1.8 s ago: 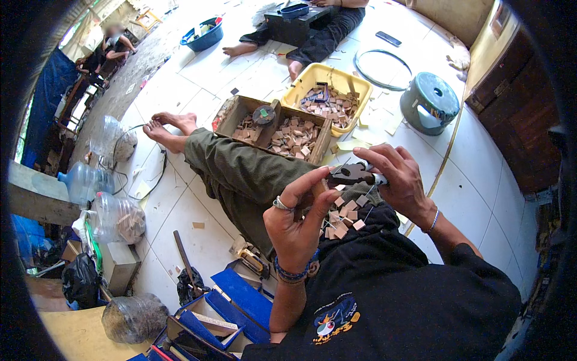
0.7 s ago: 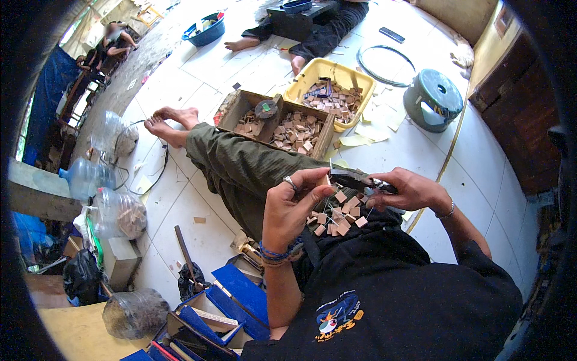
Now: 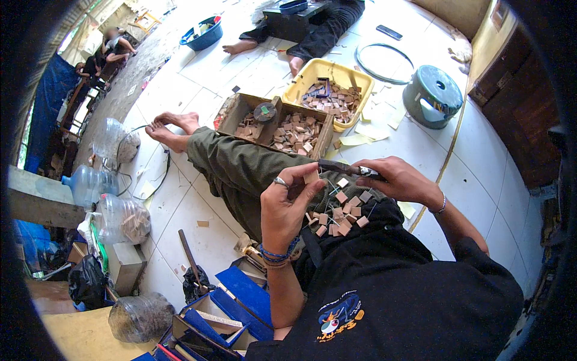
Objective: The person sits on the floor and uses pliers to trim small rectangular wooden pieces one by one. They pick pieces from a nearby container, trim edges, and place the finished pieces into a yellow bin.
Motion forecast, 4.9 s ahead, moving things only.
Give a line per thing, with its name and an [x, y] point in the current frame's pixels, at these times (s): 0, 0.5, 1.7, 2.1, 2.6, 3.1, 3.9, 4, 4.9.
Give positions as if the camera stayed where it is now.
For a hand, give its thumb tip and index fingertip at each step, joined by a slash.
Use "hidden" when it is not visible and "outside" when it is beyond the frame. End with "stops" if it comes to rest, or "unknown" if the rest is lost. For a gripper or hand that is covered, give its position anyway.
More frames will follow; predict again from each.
pliers with black and white handles: [358, 171] [356, 167] [359, 164] [361, 161] [359, 164] [356, 175] [352, 184] [352, 183] [346, 169]
small wooden piece with nail: [311, 177] [312, 178] [316, 184] [312, 186] [311, 185] [305, 188] [297, 182] [296, 181] [278, 194]
left hand: [320, 182]/[314, 166] [321, 180]/[317, 165] [323, 194]/[320, 172] [323, 192]/[317, 173] [322, 191]/[315, 172] [318, 198]/[308, 174] [314, 181]/[301, 166] [314, 182]/[305, 168] [289, 198]/[268, 195]
right hand: [358, 185]/[354, 170] [356, 181]/[357, 170] [360, 181]/[353, 163] [361, 177]/[355, 161] [359, 180]/[353, 162] [356, 191]/[352, 179] [360, 193]/[352, 177] [360, 192]/[351, 176] [342, 189]/[333, 173]

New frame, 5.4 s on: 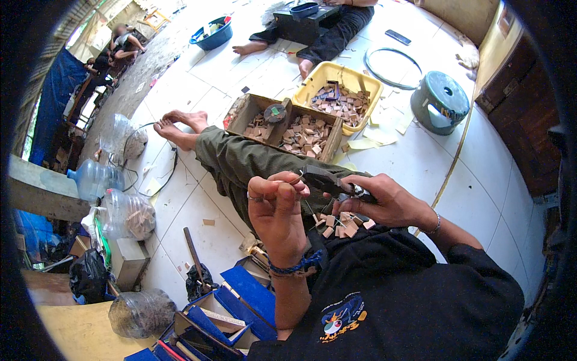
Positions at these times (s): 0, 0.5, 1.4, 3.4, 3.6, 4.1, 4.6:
pliers with black and white handles: [345, 189] [357, 167] [315, 125] [351, 198] [340, 197] [340, 189] [341, 188]
small wooden piece with nail: [288, 186] [332, 187] [293, 147] hidden hidden hidden hidden
left hand: [280, 191]/[274, 186] [337, 192]/[329, 186] [310, 181]/[283, 146] [340, 214]/[336, 209] [335, 216]/[328, 207] [346, 213]/[336, 198] [345, 209]/[334, 196]
right hand: [343, 208]/[332, 188] [345, 193]/[339, 181] [296, 148]/[300, 143] [336, 198]/[345, 193] [325, 194]/[322, 189] [301, 144]/[288, 139] [299, 142]/[290, 136]

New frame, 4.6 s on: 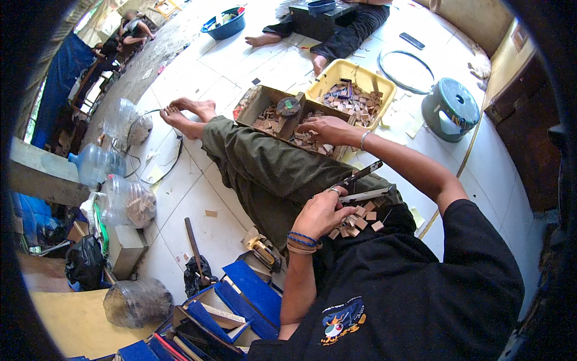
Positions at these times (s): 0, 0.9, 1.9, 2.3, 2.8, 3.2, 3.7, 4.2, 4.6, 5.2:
pliers with black and white handles: [351, 188] [350, 189] [349, 191] [353, 202] [352, 185] [368, 163] [378, 175] [374, 174] stops
small wooden piece with nail: hidden hidden hidden hidden hidden [336, 189] [328, 179] [332, 184] [333, 182] [336, 180]
left hand: [353, 209]/[343, 195] [353, 203]/[343, 194] [352, 209]/[343, 199] [343, 219]/[338, 208] [342, 206]/[339, 197] [338, 195]/[337, 180] [336, 194]/[327, 168] [343, 201]/[328, 169] [343, 197]/[331, 174] [347, 194]/[330, 173]
right hand: [309, 138]/[301, 132] [309, 137]/[308, 132] [324, 172]/[335, 166] [336, 190]/[342, 185] [353, 182]/[357, 182] [365, 178]/[353, 171] [362, 189]/[351, 166] [381, 178]/[363, 147] stops

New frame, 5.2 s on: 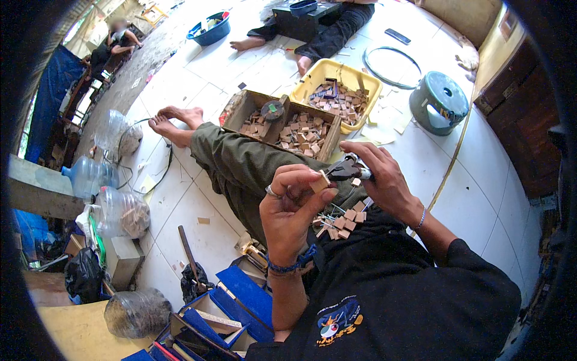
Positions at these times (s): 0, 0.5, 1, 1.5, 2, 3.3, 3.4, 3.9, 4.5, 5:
pliers with black and white handles: [358, 170] [355, 170] [348, 175] [340, 174] [343, 171] [351, 168] stops
small wooden piece with nail: [319, 182] [319, 178] [313, 171] [307, 165] [306, 169] [313, 177] [314, 177] [314, 175] [314, 171] [314, 168]
left hand: [332, 196]/[313, 176] [331, 190]/[313, 172] [317, 176]/[306, 162] [306, 164]/[305, 155] [315, 179]/[301, 160] unknown
right hand: [367, 176]/[344, 145] [361, 177]/[340, 145] [354, 182]/[333, 156] [348, 184]/[327, 163] [350, 178]/[328, 155] [354, 172]/[333, 146] [353, 172]/[333, 146] [351, 173]/[335, 147] [348, 174]/[335, 148] [352, 174]/[344, 150]

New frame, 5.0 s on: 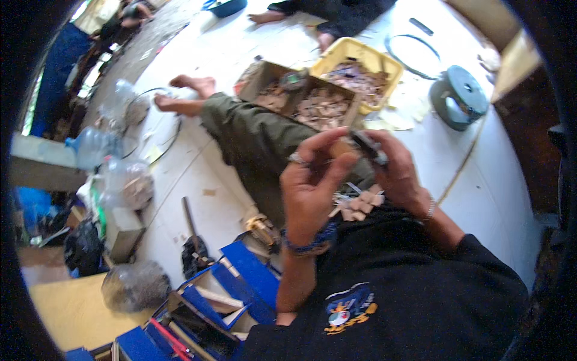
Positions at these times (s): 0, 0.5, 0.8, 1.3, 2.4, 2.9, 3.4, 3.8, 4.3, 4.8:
pliers with black and white handles: [374, 151] [340, 163] [372, 173] [370, 172] [345, 170] [346, 168] [357, 161] stops
small wooden piece with nail: [341, 150] [311, 161] [340, 177] [330, 172] [297, 156] [297, 153] [308, 135] stops
left hand: [350, 160]/[339, 130] [325, 162]/[315, 130] [351, 196]/[331, 153] [341, 185]/[328, 150] unknown
right hand: [374, 160]/[369, 133] [349, 171]/[345, 144] [360, 183]/[360, 153] [360, 184]/[355, 158] [344, 191]/[341, 175] [345, 191]/[339, 176] [347, 185]/[345, 176] stops

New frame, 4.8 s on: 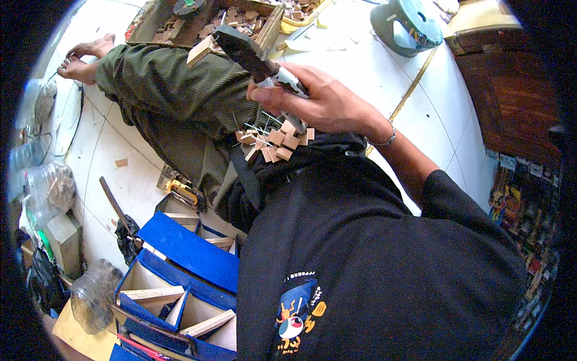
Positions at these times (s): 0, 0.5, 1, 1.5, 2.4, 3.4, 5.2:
pliers with black and white handles: [272, 74] [271, 73] [270, 71] [273, 69] [275, 70] [262, 77] [303, 94]
small wooden piece with nail: [200, 51] [201, 48] [201, 45] [208, 42] [211, 42] [197, 65] [217, 147]
left hand: [374, 72]/[365, 44] [384, 80]/[372, 51] [380, 80]/[365, 56] [408, 173]/[392, 128] outside outside [221, 163]/[183, 116]
right hand: [258, 101]/[257, 91] [257, 100]/[257, 93] [258, 96]/[253, 88] [254, 95]/[251, 87] [260, 97]/[259, 89] [253, 105]/[252, 92] [298, 97]/[264, 50]

